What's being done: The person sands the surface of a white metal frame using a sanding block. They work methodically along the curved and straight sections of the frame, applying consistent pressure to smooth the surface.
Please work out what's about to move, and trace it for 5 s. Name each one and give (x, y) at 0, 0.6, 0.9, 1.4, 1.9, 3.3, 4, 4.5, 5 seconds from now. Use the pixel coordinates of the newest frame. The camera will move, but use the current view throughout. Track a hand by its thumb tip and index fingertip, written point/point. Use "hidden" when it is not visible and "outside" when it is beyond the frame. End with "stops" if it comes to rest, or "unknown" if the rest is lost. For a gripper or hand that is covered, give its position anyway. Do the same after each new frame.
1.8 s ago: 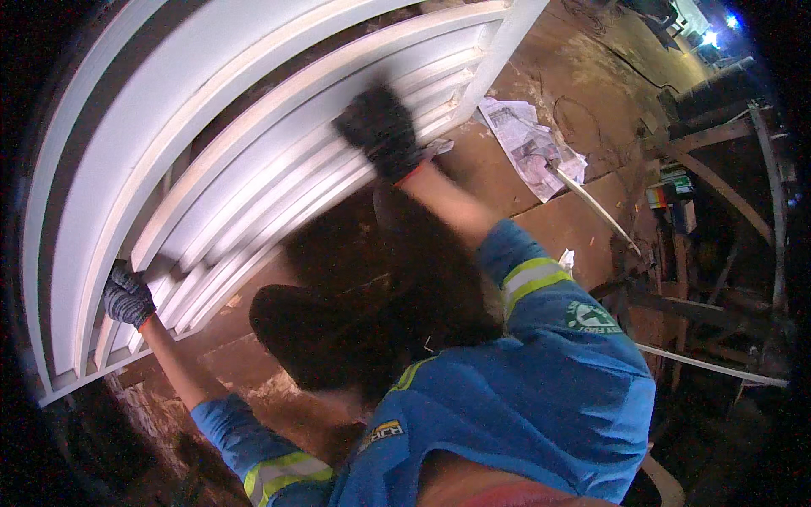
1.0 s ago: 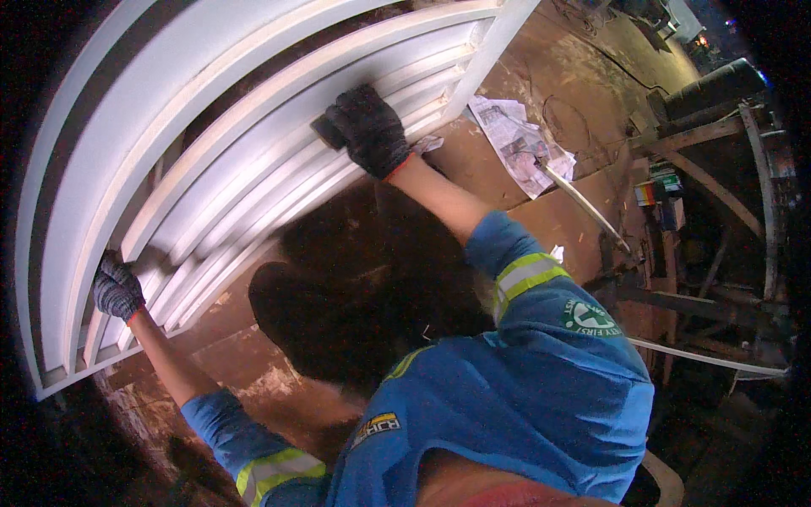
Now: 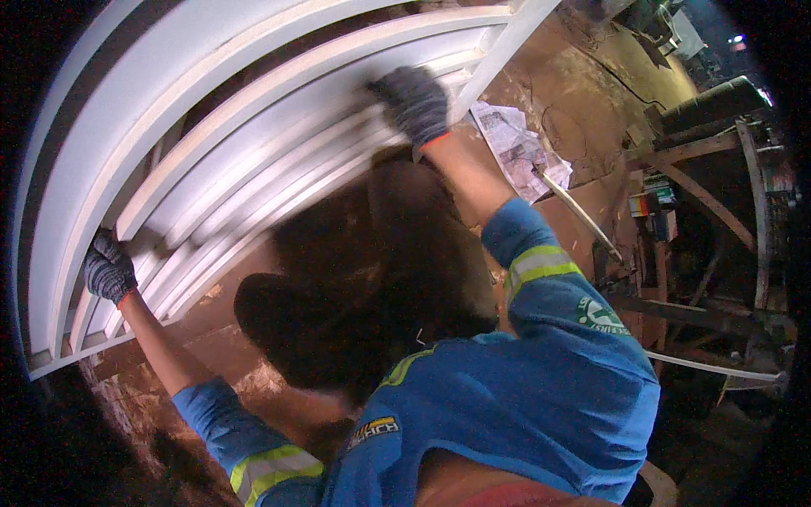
dark sanding pad: (379, 90) (345, 112) (321, 132) (422, 74) (422, 74) (245, 176) (372, 95) (404, 81) (414, 75)
right hand: (377, 96)/(377, 90) (361, 110)/(352, 101) (335, 132)/(323, 130) (440, 79)/(429, 65) (424, 81)/(427, 65) (258, 176)/(263, 168) (370, 112)/(369, 95) (392, 101)/(391, 79) (412, 95)/(410, 74)

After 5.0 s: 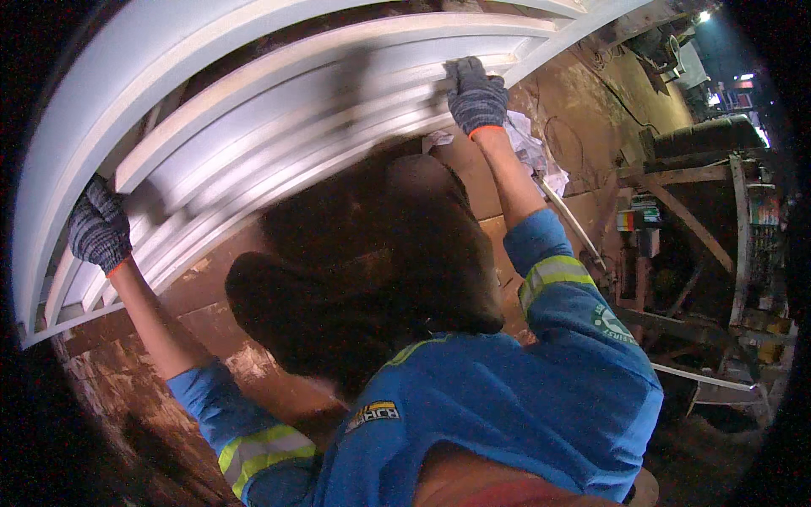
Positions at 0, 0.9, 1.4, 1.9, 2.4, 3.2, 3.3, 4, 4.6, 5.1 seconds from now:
dark sanding pad: (454, 70) (412, 78) (479, 66) (316, 119) (394, 84) (294, 121) (270, 136) (367, 97) (448, 69) (434, 73)
left hand: (98, 185)/(91, 183) (100, 207)/(91, 195) (97, 205)/(92, 196) (100, 192)/(96, 187) (103, 188)/(96, 188) (103, 170)/(92, 173) (105, 167)/(94, 170) (113, 161)/(106, 173) (102, 185)/(94, 182) (101, 193)/(96, 193)
right hand: (448, 89)/(449, 68) (416, 94)/(414, 78) (480, 80)/(483, 58) (332, 123)/(324, 110) (392, 104)/(388, 85) (303, 132)/(299, 121) (271, 144)/(266, 139) (359, 117)/(362, 90) (444, 85)/(439, 67) (429, 88)/(430, 72)

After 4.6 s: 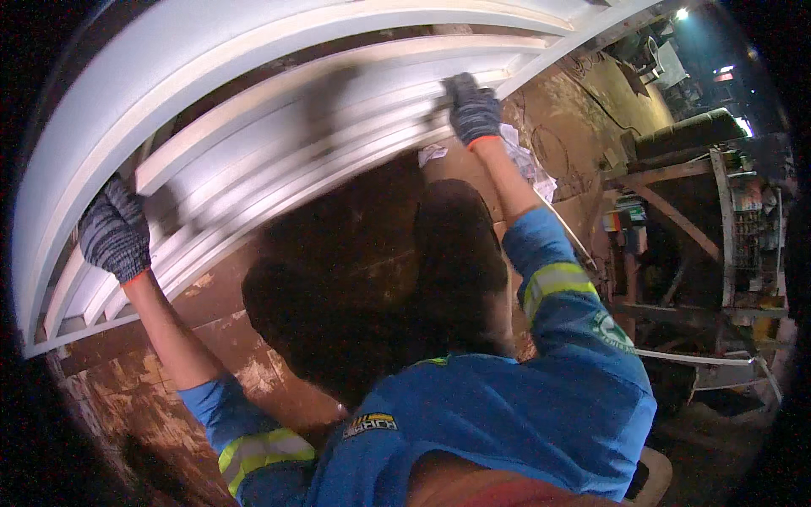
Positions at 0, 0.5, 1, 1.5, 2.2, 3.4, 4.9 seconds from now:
dark sanding pad: (452, 86) (439, 89) (442, 92) (380, 102) (481, 80) (489, 89) (460, 108)
left hand: (117, 183)/(107, 180) (114, 192)/(107, 193) (105, 203)/(101, 195) (113, 195)/(105, 196) (110, 193)/(104, 190) (112, 194)/(106, 197) (111, 214)/(104, 209)
right hand: (448, 101)/(444, 84) (434, 103)/(435, 88) (443, 110)/(437, 92) (382, 121)/(376, 105) (477, 94)/(477, 77) (496, 106)/(485, 87) (455, 128)/(458, 105)

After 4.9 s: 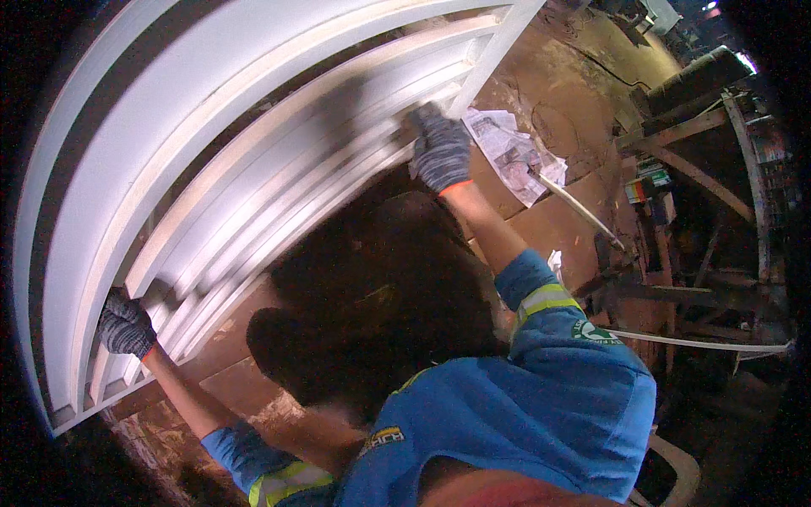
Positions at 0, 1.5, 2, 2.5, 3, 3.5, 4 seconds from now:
dark sanding pad: (422, 117) (191, 277) (215, 306) (215, 318) (138, 377) (135, 369) (148, 344)
left hand: (125, 298)/(118, 294) (98, 313)/(89, 306) (218, 326)/(198, 318) (221, 348)/(190, 346) (157, 382)/(132, 375) (154, 389)/(130, 366) (165, 367)/(144, 337)
right hand: (422, 140)/(419, 114) (200, 291)/(195, 264) (221, 318)/(207, 278) (226, 309)/(221, 294) (210, 242)/(180, 244) (252, 169)/(221, 138) (249, 173)/(225, 138)

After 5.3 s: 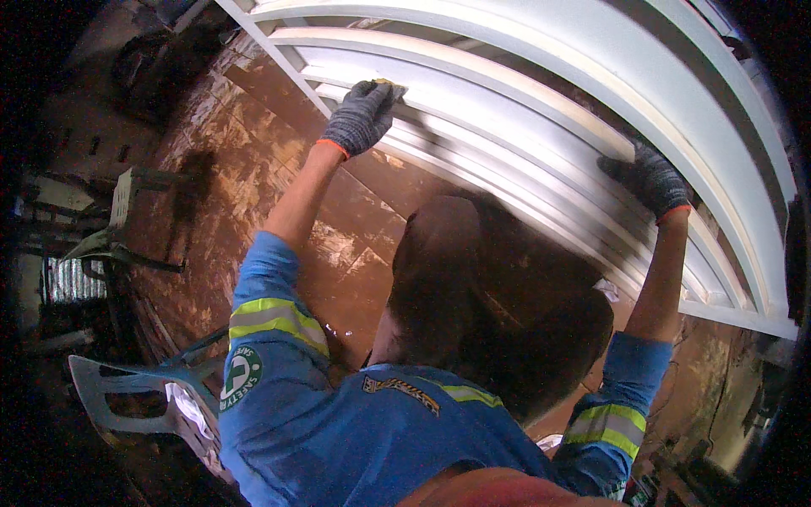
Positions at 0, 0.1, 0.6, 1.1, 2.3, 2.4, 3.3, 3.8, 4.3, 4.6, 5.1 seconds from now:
dark sanding pad: (392, 91) (390, 91) (315, 73) (357, 87) (379, 102) (464, 127) (460, 127) (384, 96) (273, 88) (323, 76) (546, 186)
left hand: (385, 115)/(387, 89) (387, 117)/(388, 92) (318, 86)/(318, 72) (347, 102)/(356, 81) (363, 120)/(382, 98) (444, 146)/(475, 126) (419, 131)/(450, 116) (359, 112)/(391, 95) (272, 106)/(279, 79) (324, 91)/(329, 71) (586, 201)/(576, 188)

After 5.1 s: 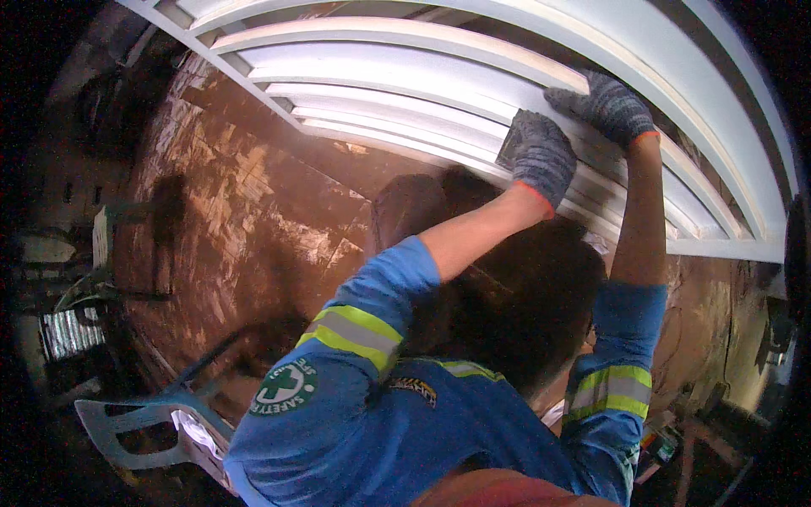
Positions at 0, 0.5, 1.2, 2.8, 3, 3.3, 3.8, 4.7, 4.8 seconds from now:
dark sanding pad: (512, 142) (340, 74) hidden hidden hidden hidden (286, 74) hidden hidden
left hand: (557, 151)/(543, 140) (345, 83)/(351, 74) (319, 39)/(335, 10) unknown
right hand: (547, 97)/(573, 73) (549, 93)/(577, 70) (660, 208)/(665, 210) (268, 126)/(277, 115) (370, 114)/(382, 106) (467, 123)/(492, 114) (262, 92)/(277, 79) (295, 94)/(287, 80) (310, 93)/(301, 78)

